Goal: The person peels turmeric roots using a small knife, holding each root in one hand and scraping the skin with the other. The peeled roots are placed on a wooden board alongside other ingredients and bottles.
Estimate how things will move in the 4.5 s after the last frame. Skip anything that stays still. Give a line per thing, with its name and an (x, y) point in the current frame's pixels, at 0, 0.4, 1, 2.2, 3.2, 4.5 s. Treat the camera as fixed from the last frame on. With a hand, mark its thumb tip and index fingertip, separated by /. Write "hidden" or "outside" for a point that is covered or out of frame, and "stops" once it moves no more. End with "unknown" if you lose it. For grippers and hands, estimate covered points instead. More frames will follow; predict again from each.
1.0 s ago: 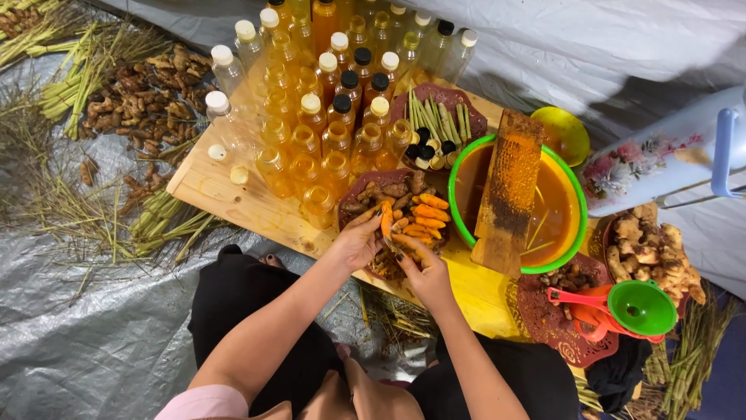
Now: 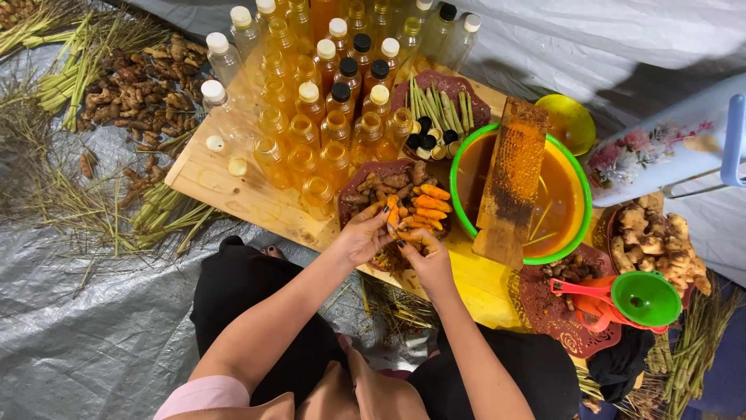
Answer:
right hand: (401, 242)/(401, 241) (410, 237)/(410, 228) (402, 246)/(399, 226) (407, 239)/(412, 218) (412, 243)/(410, 232) (411, 238)/(410, 230)

